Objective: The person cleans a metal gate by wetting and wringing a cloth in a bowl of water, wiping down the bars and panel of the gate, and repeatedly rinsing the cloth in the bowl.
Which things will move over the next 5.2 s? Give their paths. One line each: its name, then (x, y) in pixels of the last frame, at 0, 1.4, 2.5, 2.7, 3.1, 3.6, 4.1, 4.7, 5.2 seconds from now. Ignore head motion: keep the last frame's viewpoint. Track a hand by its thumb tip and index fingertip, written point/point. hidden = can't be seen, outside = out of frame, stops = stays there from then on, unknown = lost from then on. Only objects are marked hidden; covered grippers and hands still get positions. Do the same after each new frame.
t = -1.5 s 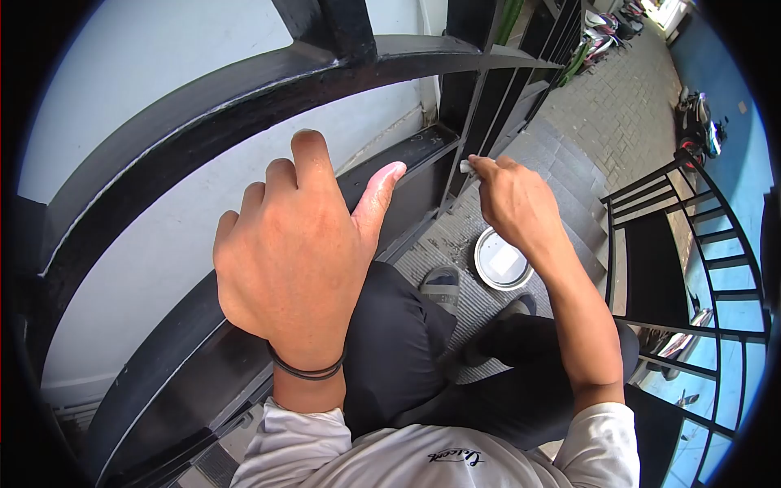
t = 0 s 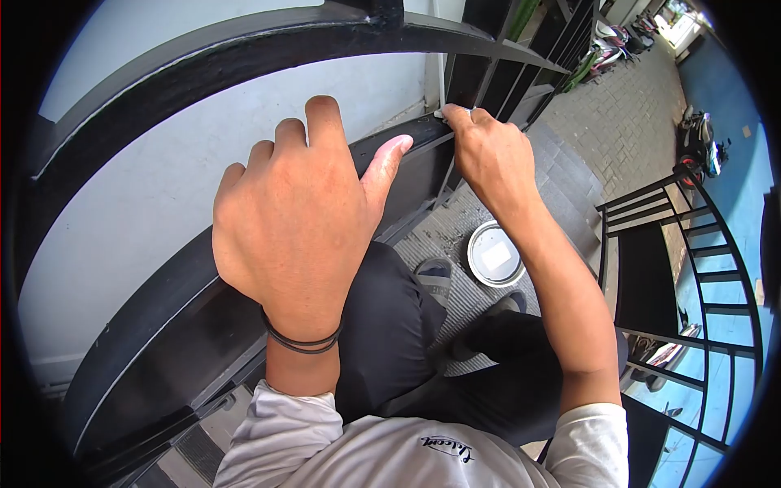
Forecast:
small grey cloth: (441, 115) (444, 115) (556, 208) (501, 255) (498, 247) (498, 256) (538, 249) (501, 245) (499, 251)
left hand: (392, 146)/(312, 122) (395, 147)/(315, 128) (343, 125)/(292, 104) (290, 117)/(239, 107) (294, 104)/(233, 98) (302, 103)/(243, 97) (352, 111)/(284, 111) (335, 107)/(281, 109) (343, 104)/(296, 108)
right hand: (468, 129)/(455, 110) (470, 127)/(459, 111) (558, 201)/(553, 202) (501, 257)/(504, 249) (502, 258)/(503, 254) (503, 255)/(507, 255) (543, 235)/(538, 235) (505, 237)/(499, 256) (501, 243)/(503, 257)

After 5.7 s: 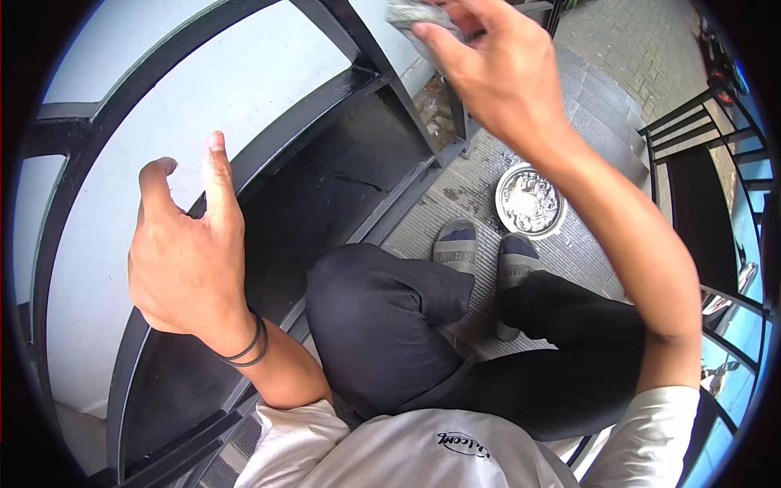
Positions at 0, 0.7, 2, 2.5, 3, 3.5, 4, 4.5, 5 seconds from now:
small grey cloth: (417, 17) (425, 118) (425, 107) (392, 110) (318, 161) (298, 184) (194, 297) (290, 187) (133, 459)
left hand: (221, 138)/(169, 173) (201, 131)/(163, 167) (187, 158)/(176, 186) (182, 343)/(129, 325) outside/(123, 470) (130, 476)/(131, 450) (130, 475)/(127, 445) (129, 476)/(125, 448) (132, 479)/(138, 452)
right hand: (443, 29)/(443, 8) (427, 131)/(432, 114) (427, 107)/(431, 100) (383, 117)/(402, 109) (290, 181)/(312, 157) (283, 186)/(297, 173) (209, 295)/(182, 302) (287, 194)/(278, 184) (147, 458)/(135, 463)

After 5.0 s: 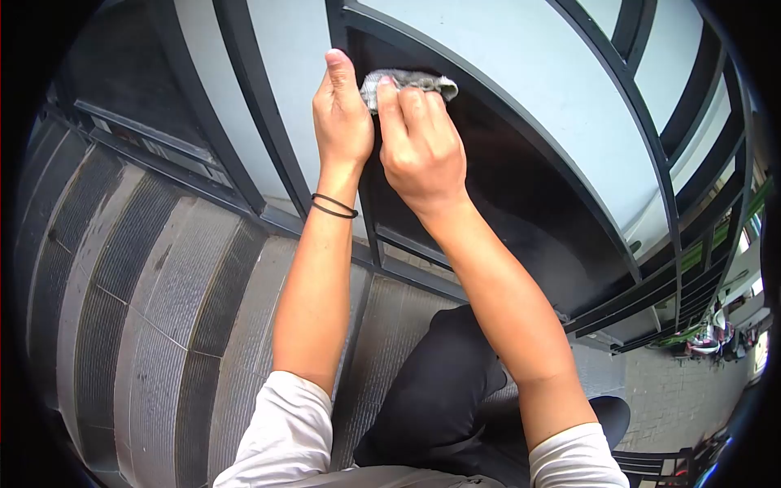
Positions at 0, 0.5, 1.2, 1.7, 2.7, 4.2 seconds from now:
small grey cloth: (406, 85) (393, 84) (395, 205) (469, 189) (497, 254) (543, 273)
left hand: (330, 49)/(359, 89) (326, 50)/(367, 59) (330, 54)/(368, 59) (328, 56)/(381, 44) (324, 60)/(345, 43) (259, 47)/(333, 50)
right hand: (399, 115)/(401, 86) (401, 116)/(398, 91) (391, 227)/(383, 211) (467, 207)/(462, 197) (504, 263)/(503, 257) (540, 284)/(546, 277)

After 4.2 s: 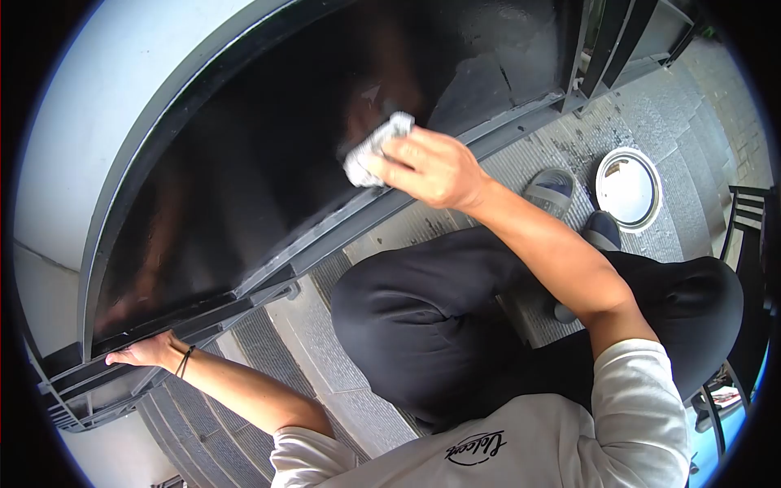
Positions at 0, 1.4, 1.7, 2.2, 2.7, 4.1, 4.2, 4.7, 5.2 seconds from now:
small grey cloth: (377, 149) (407, 159) (537, 95) (421, 151) (556, 87) (532, 98) (508, 110) (288, 249) (252, 277)
right hand: (398, 160)/(382, 152) (415, 171)/(411, 163) (528, 111)/(531, 97) (425, 166)/(424, 158) (556, 94)/(561, 85) (533, 111)/(529, 100) (509, 125)/(502, 113) (302, 258)/(283, 253) (267, 284)/(253, 278)

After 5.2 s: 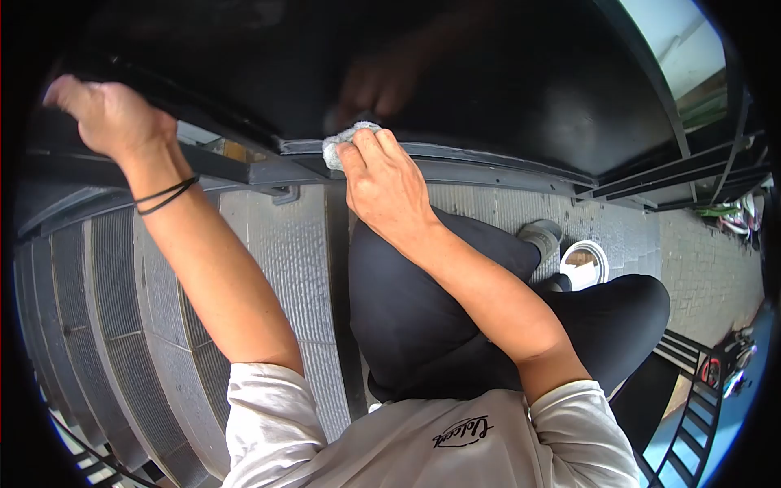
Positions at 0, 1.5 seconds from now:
small grey cloth: (348, 142) (612, 268)
right hand: (359, 162)/(350, 144) (615, 265)/(612, 262)

